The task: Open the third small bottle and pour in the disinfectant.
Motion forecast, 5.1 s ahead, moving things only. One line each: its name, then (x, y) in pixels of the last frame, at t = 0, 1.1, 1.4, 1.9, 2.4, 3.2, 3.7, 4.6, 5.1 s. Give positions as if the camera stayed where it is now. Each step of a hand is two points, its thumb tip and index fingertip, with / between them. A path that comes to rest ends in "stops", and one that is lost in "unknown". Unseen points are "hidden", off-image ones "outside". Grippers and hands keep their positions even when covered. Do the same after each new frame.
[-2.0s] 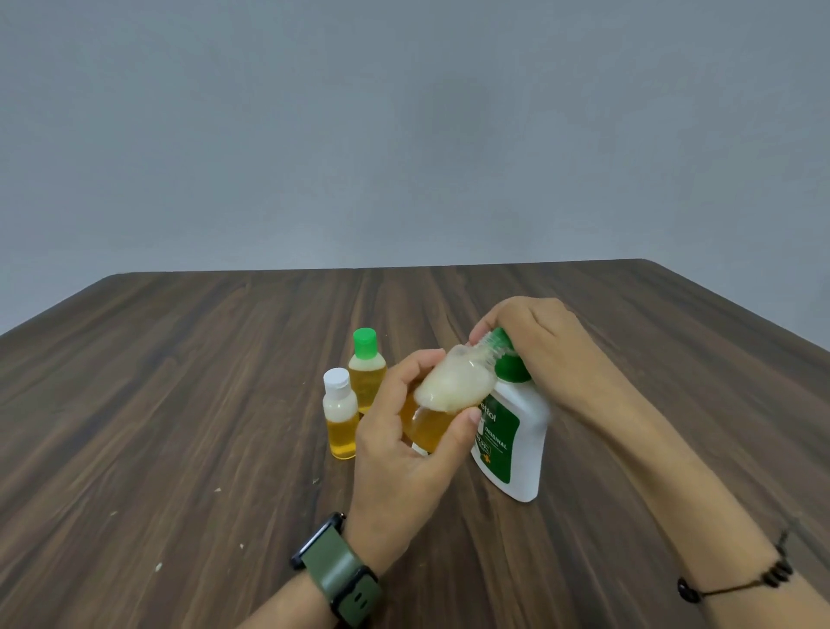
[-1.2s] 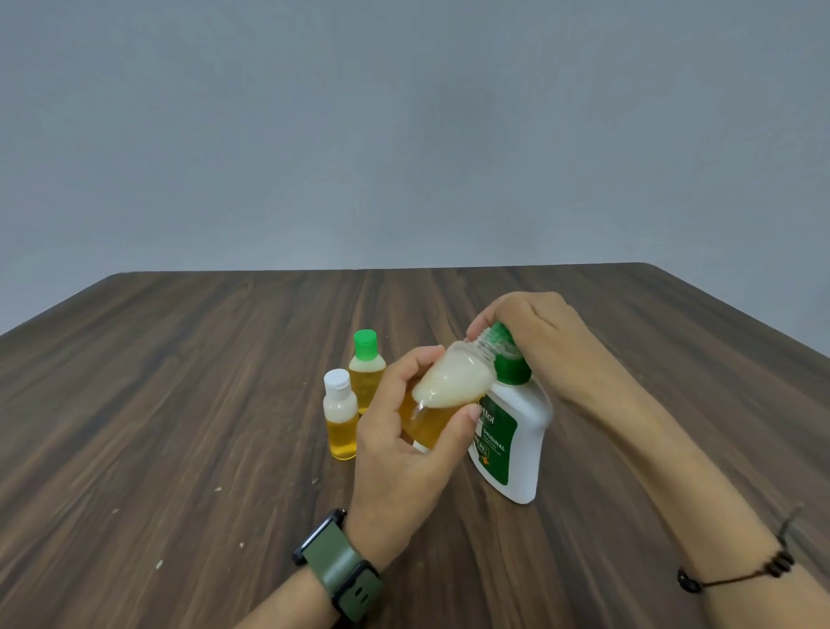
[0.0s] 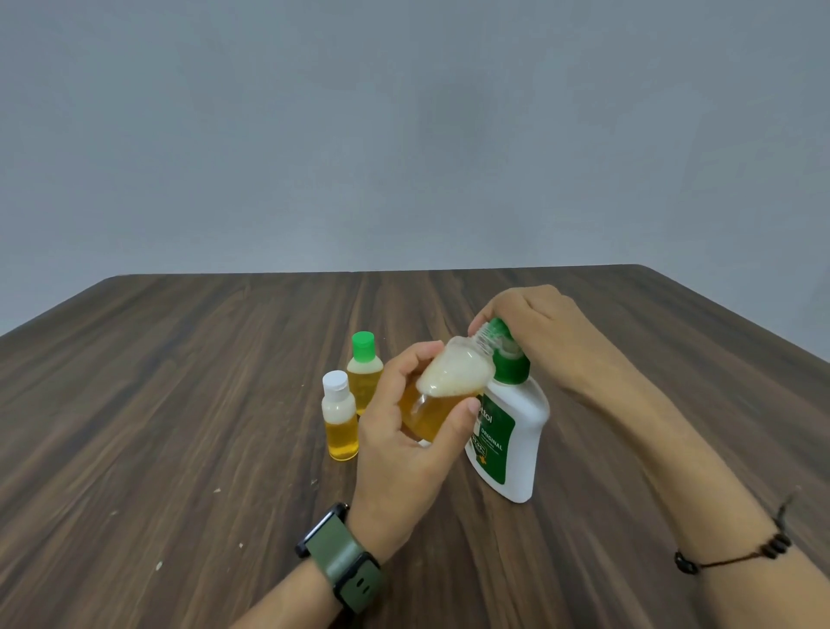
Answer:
right hand: (501, 292)/(486, 325) (500, 302)/(482, 333) (501, 301)/(486, 332) (507, 294)/(495, 324) (502, 294)/(496, 323) (501, 305)/(493, 336) (502, 308)/(479, 341) (503, 294)/(485, 326) (500, 295)/(489, 326)

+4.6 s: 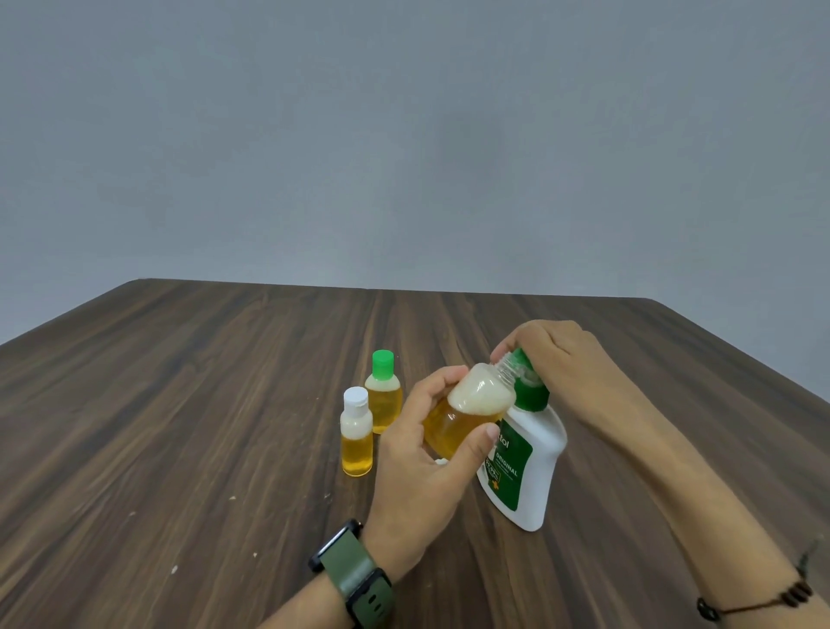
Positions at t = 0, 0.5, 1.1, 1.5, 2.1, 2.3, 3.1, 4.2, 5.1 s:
left hand: (500, 425)/(471, 367) (498, 426)/(472, 366) (499, 427)/(469, 367) (495, 427)/(467, 368) (497, 431)/(469, 373) (498, 428)/(470, 370) (484, 429)/(471, 373) (496, 432)/(480, 379) (510, 432)/(489, 374)
right hand: (523, 323)/(503, 353) (520, 325)/(507, 353) (521, 323)/(505, 355) (517, 324)/(503, 355) (514, 321)/(508, 356) (521, 325)/(508, 357) (503, 322)/(499, 353) (516, 339)/(510, 371) (514, 328)/(510, 361)

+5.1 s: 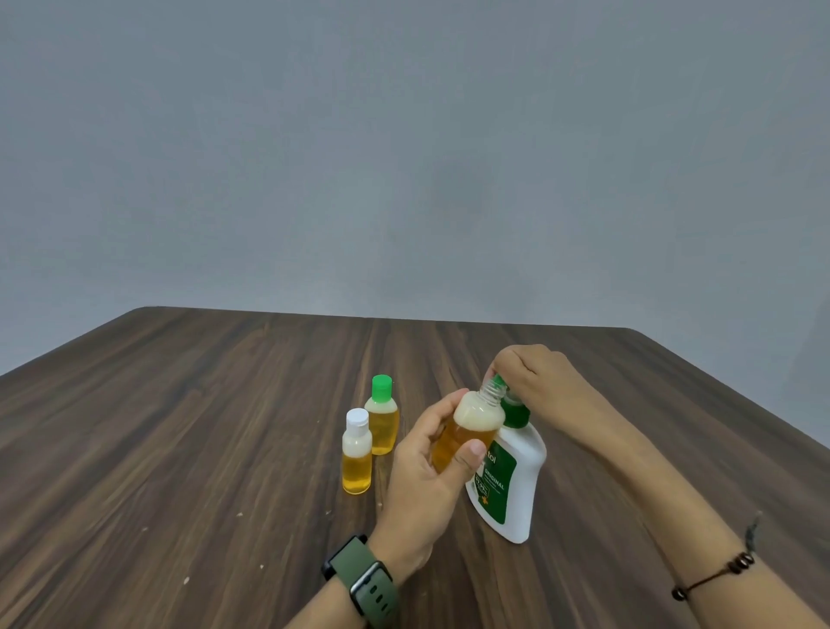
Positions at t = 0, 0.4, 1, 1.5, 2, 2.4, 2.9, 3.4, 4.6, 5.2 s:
small clear round bottle of amber liquid: (469, 428) (470, 437) (465, 429) (471, 430) (467, 433) (470, 429) (398, 429) (336, 484) (342, 482) (356, 499)
white pump cap: hidden hidden hidden hidden hidden hidden (413, 501) (397, 513) (328, 398) (347, 431)
large white Dettol bottle with green pump: (510, 469) (506, 472) (499, 472) (509, 470) (503, 471) (511, 472) (475, 504) stops
left hand: (496, 445)/(477, 394) (491, 448)/(477, 403) (497, 440)/(474, 394) (496, 447)/(475, 395) (490, 441)/(472, 399) (497, 441)/(472, 397) (408, 435)/(399, 391) (365, 498)/(339, 435) (373, 488)/(342, 433) (382, 507)/(357, 433)
right hand: (500, 355)/(497, 385) (500, 368)/(496, 395) (496, 355)/(488, 384) (502, 355)/(496, 383) (499, 362)/(491, 390) (503, 353)/(495, 381) (447, 329)/(440, 335) (417, 482)/(412, 491) (338, 391)/(334, 371) (362, 439)/(340, 416)

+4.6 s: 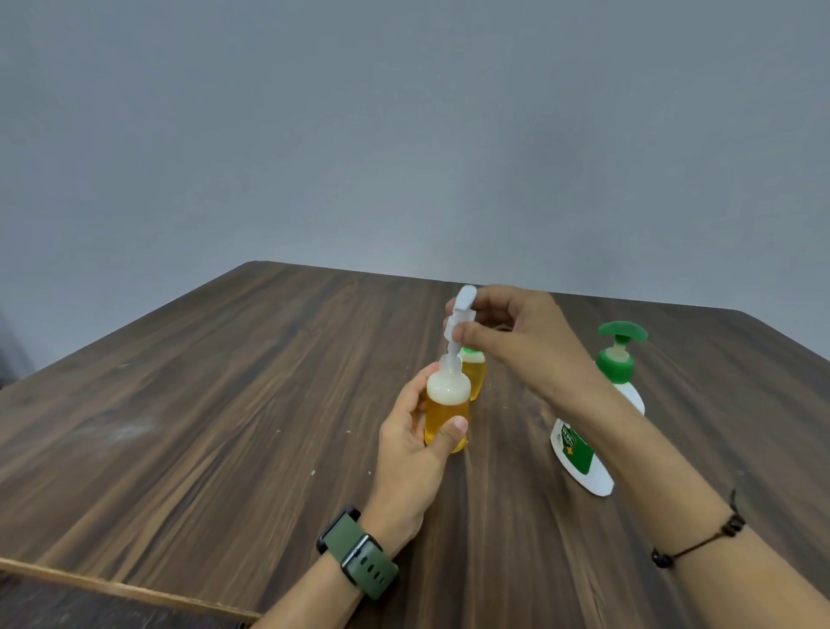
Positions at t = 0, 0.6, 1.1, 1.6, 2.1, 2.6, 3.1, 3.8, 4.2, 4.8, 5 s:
small clear round bottle of amber liquid: (447, 407) (463, 419) (465, 422) (468, 424) (465, 423) (460, 418) (459, 419) (460, 418) (462, 421) (464, 425) (459, 419)
white pump cap: (459, 322) (476, 350) (474, 345) (482, 352) (474, 350) (467, 347) stops
left hand: (475, 415)/(448, 367) (491, 426)/(461, 369) (490, 423)/(464, 372) (492, 424)/(471, 376) (489, 422)/(468, 374) (484, 423)/(460, 371) (484, 420)/(461, 370) (486, 424)/(461, 372) (485, 424)/(463, 370) (485, 419)/(469, 376) (480, 416)/(466, 372)
right hand: (450, 327)/(446, 310) (471, 369)/(452, 349) (448, 370)/(468, 358) (481, 361)/(459, 348) (456, 367)/(466, 357) (465, 366)/(453, 342) (457, 376)/(457, 350) (466, 374)/(455, 329) (443, 384)/(455, 344) (444, 390)/(454, 355) (463, 366)/(439, 342)

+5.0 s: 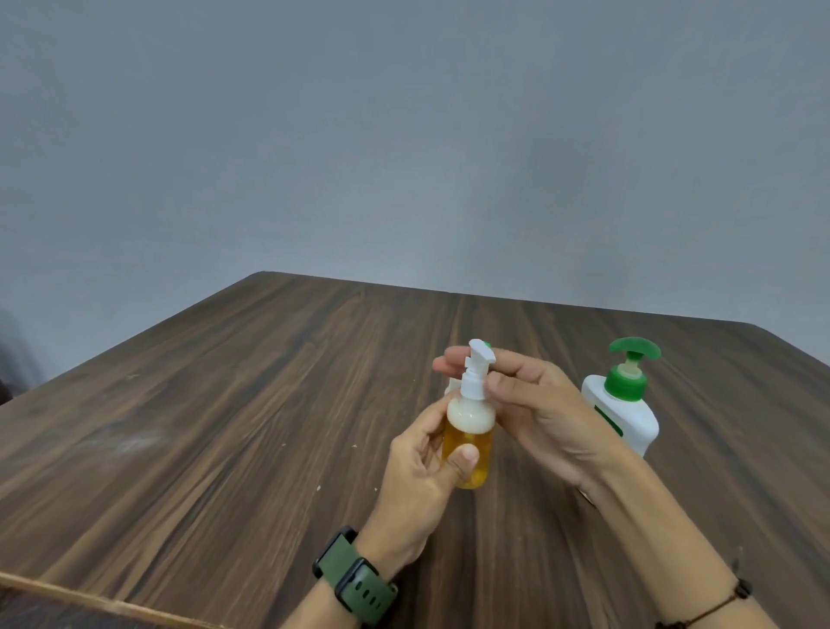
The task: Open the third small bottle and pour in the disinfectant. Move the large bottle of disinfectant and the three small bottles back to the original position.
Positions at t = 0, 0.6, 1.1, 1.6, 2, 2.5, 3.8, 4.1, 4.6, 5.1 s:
small clear round bottle of amber liquid: (468, 438) (471, 441) (471, 436) (473, 440) (487, 431) (505, 442) stops
white pump cap: (476, 370) (478, 370) (479, 368) (478, 369) (495, 371) (514, 384) (514, 400) stops
left hand: (490, 436)/(474, 388) (493, 437)/(477, 391) (494, 438)/(475, 391) (496, 442)/(482, 397) (487, 443)/(479, 393) (489, 465)/(481, 405) (590, 154)/(613, 120) (626, 37)/outside (597, 283)/(635, 275) (584, 374)/(599, 381)
right hand: (472, 383)/(447, 358) (462, 411)/(453, 377) (481, 392)/(457, 370) (470, 395)/(460, 382) (487, 390)/(477, 375) (509, 402)/(503, 382) (629, 103)/(616, 91) outside (685, 257)/(662, 242) (668, 437)/(670, 426)

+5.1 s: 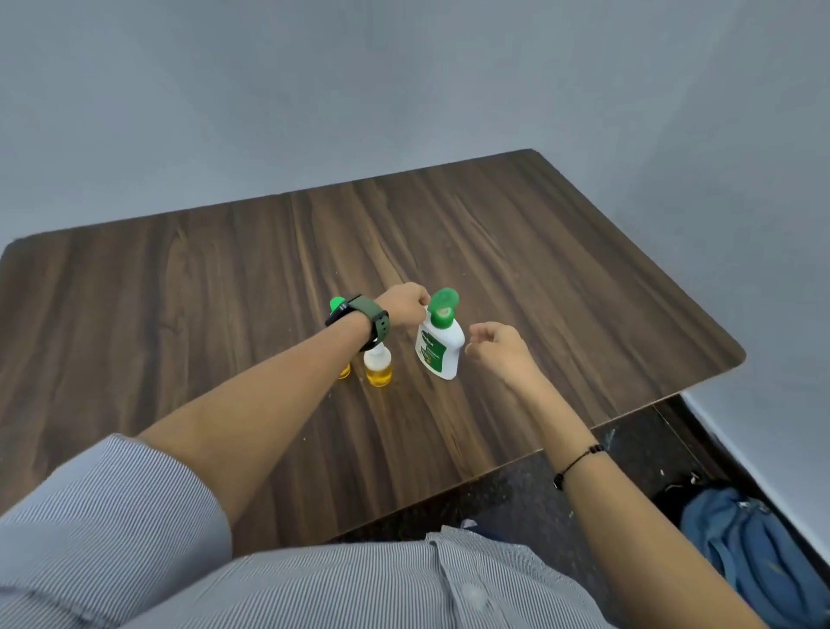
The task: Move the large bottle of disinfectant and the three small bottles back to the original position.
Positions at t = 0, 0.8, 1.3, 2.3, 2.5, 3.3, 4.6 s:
large white Dettol bottle with green pump: (440, 340) (430, 307) (315, 165) (266, 170) stops
small bottle with green cap: (337, 305) (337, 305) (337, 305) (337, 305) (337, 305) (337, 305) (307, 168)
left hand: (416, 315)/(427, 307) (414, 297)/(411, 284) (293, 160)/(294, 154) (251, 170)/(248, 159) (248, 170)/(235, 154) (307, 321)/(309, 310) (297, 174)/(300, 169)
right hand: (468, 348)/(471, 329) (448, 311)/(451, 300) (331, 159)/(324, 149) (280, 170)/(273, 151) (286, 175)/(281, 148) (348, 280)/(340, 285) (317, 179)/(316, 173)

